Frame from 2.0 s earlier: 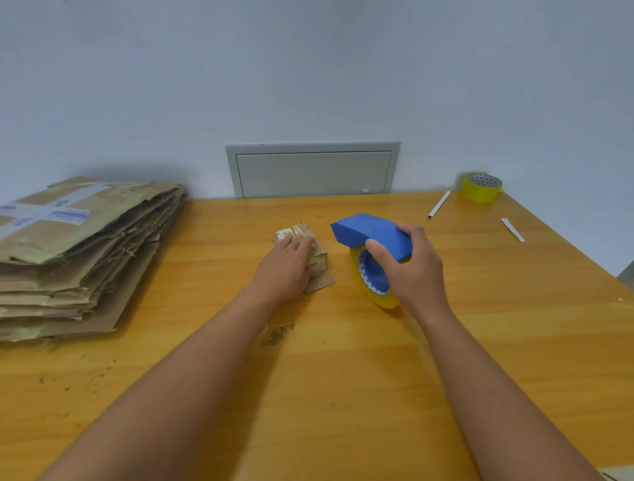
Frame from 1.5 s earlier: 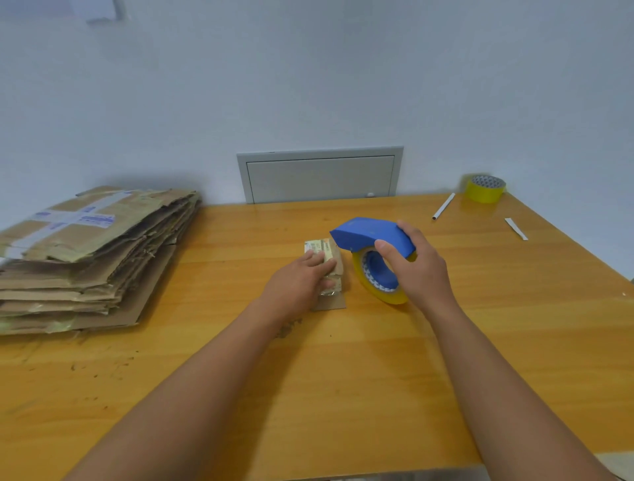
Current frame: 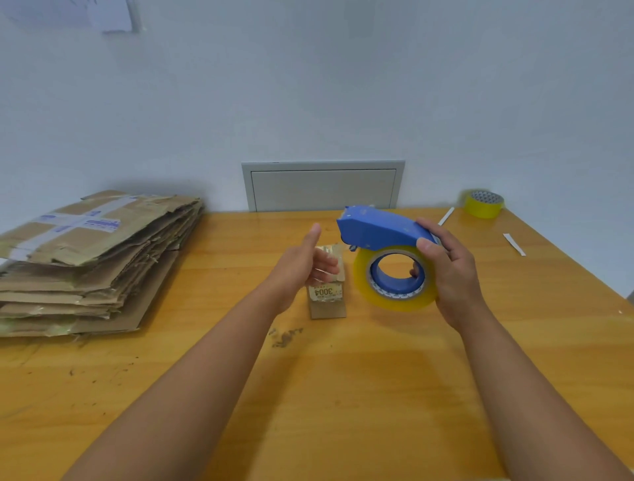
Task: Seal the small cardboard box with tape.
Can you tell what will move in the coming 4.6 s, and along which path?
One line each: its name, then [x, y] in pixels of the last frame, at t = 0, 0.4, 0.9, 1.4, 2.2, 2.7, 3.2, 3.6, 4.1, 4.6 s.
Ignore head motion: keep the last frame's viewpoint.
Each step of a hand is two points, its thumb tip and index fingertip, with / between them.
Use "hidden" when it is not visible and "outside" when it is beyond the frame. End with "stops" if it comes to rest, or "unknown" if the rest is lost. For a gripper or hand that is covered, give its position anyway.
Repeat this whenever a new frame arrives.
small cardboard box: [327, 280] [327, 280] [327, 280] [327, 276] [330, 274] [318, 268] [300, 269] stops
blue tape dispenser with tape roll: [389, 256] [385, 265] [406, 276] [408, 275] [405, 280] [390, 281] [371, 280] [375, 280] [385, 281] [381, 286]
left hand: [317, 228]/[336, 263] [327, 250]/[332, 254] [296, 260]/[295, 268] [308, 273]/[303, 284] [323, 282]/[321, 261] [307, 292]/[320, 273] [301, 294]/[308, 271] [295, 286]/[308, 271] stops
right hand: [422, 241]/[414, 221] [404, 250]/[403, 227] [409, 261]/[405, 234] [407, 259]/[401, 236] [403, 263]/[398, 241] [391, 259]/[388, 241] [366, 261]/[367, 241] [372, 265]/[369, 243] [378, 271]/[371, 245] [369, 267]/[366, 248]

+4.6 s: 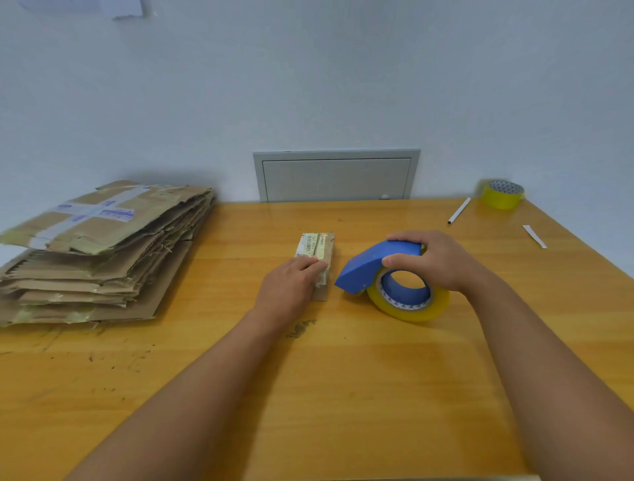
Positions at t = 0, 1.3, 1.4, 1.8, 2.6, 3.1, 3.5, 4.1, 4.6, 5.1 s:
small cardboard box: [315, 260] [316, 257] [316, 257] [317, 260] [316, 257] [316, 258] [310, 259] [299, 264] stops
blue tape dispenser with tape roll: [396, 278] [378, 254] stops
left hand: [310, 281]/[322, 264] [330, 279]/[323, 271] [333, 271]/[325, 265] [326, 269]/[325, 261] [334, 273]/[323, 268] [324, 269]/[323, 260] [322, 270]/[322, 253] [324, 274]/[317, 260] [327, 264]/[319, 251] [327, 268]/[315, 265]
right hand: [384, 258]/[382, 239] [376, 242]/[402, 222] [380, 245]/[402, 223] [381, 246]/[405, 225] stops

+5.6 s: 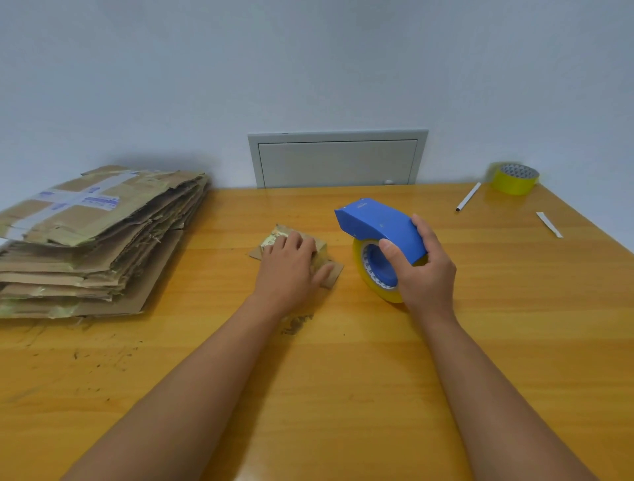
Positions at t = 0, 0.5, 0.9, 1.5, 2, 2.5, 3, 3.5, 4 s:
small cardboard box: [296, 252] [301, 249] [308, 248] [304, 247] [308, 247] [311, 249] [312, 248] [321, 253] [324, 253]
left hand: [325, 259]/[310, 253] [321, 255]/[312, 259] [341, 259]/[320, 256] [299, 260]/[312, 245] [310, 255]/[313, 251] [313, 263]/[315, 249] [319, 259]/[316, 244] [323, 266]/[320, 255] [326, 261]/[324, 242]
right hand: [387, 242]/[412, 215] [387, 241]/[414, 216] [386, 242]/[413, 217] [386, 241]/[414, 216] [389, 243]/[414, 216] [388, 244]/[414, 216] [387, 244]/[415, 217] [388, 242]/[412, 214] [404, 232]/[415, 206]

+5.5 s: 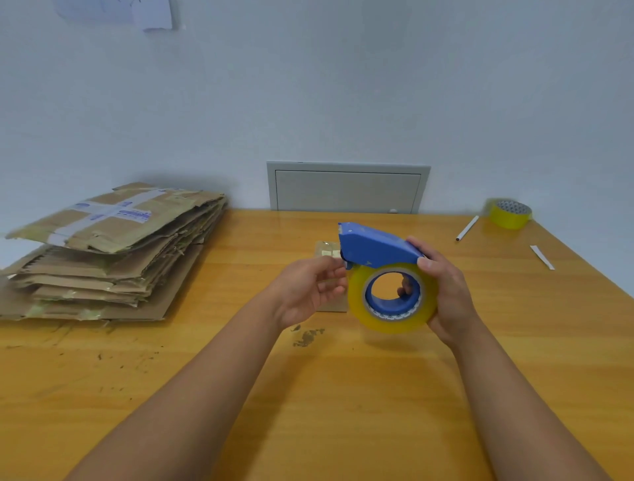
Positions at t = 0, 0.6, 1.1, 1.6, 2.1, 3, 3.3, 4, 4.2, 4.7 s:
blue tape dispenser with tape roll: [388, 275] [397, 275] [390, 288] [391, 288] [390, 284] [420, 277] [416, 279] [419, 280] [418, 280] [414, 283]
left hand: [341, 264]/[351, 264] [345, 271]/[346, 271] [337, 289]/[345, 288] [333, 290]/[335, 290] [319, 273]/[322, 275] [318, 267]/[308, 274] [318, 270]/[305, 289] [316, 265]/[316, 271] [315, 264]/[315, 270] [317, 271]/[325, 262]
right hand: [416, 262]/[403, 243] [426, 260]/[410, 241] [415, 271]/[400, 247] [412, 274]/[400, 245] [397, 277]/[397, 242] [418, 263]/[412, 240] [412, 266]/[407, 242] [415, 266]/[410, 242] [415, 266]/[411, 242] [409, 268]/[406, 243]

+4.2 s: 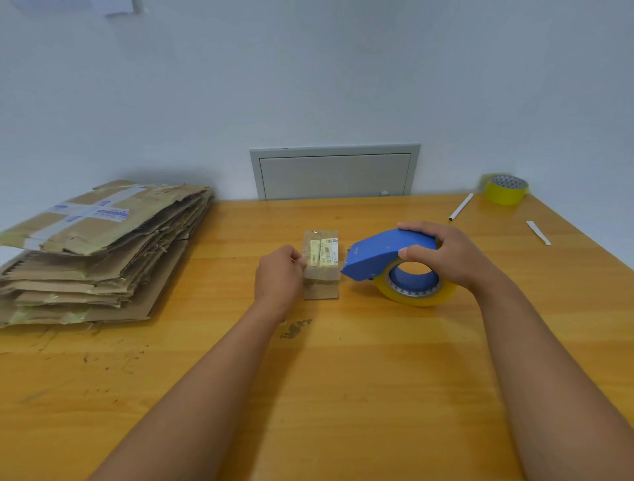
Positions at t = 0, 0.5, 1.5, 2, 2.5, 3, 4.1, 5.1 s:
small cardboard box: [321, 261] [325, 257] [328, 255] [329, 254] [326, 252] [320, 254] [321, 257] [307, 253]
blue tape dispenser with tape roll: [404, 265] [400, 268] [402, 270] [396, 278] [411, 260] [378, 247] stops
left hand: [300, 255]/[300, 260] [303, 261]/[311, 252] [321, 274]/[335, 247] [324, 274]/[334, 251] [337, 257]/[329, 255] [340, 265]/[330, 257] [324, 263]/[324, 253] [324, 270]/[318, 244]
right hand: [400, 251]/[395, 226] [394, 253]/[391, 227] [400, 257]/[394, 230] [378, 260]/[376, 240] [424, 239]/[436, 221] [384, 229]/[408, 215] [381, 243]/[404, 222] [383, 244]/[406, 221]

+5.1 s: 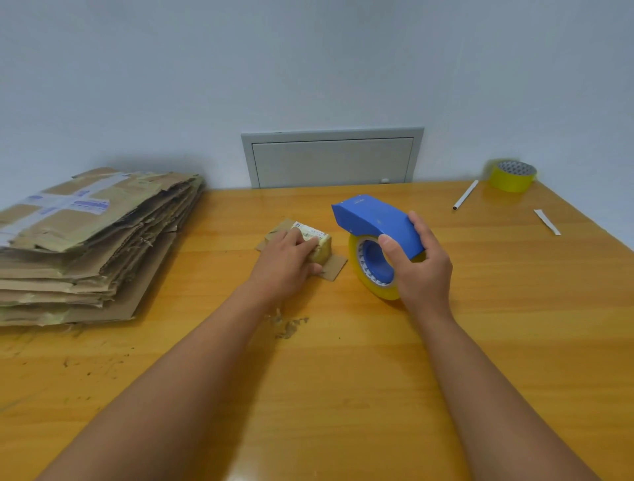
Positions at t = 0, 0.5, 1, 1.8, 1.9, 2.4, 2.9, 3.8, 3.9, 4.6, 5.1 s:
small cardboard box: [303, 247] [290, 248] [289, 248] [311, 247] [311, 247] [312, 247] [312, 248] stops
left hand: [322, 264]/[315, 236] [320, 255]/[305, 240] [327, 249]/[306, 246] [314, 253]/[311, 250] [313, 253]/[308, 253] [320, 251]/[313, 250] [321, 255]/[316, 250] [319, 257]/[320, 248] [318, 257]/[319, 249] [307, 259]/[316, 246] [305, 261]/[312, 258]

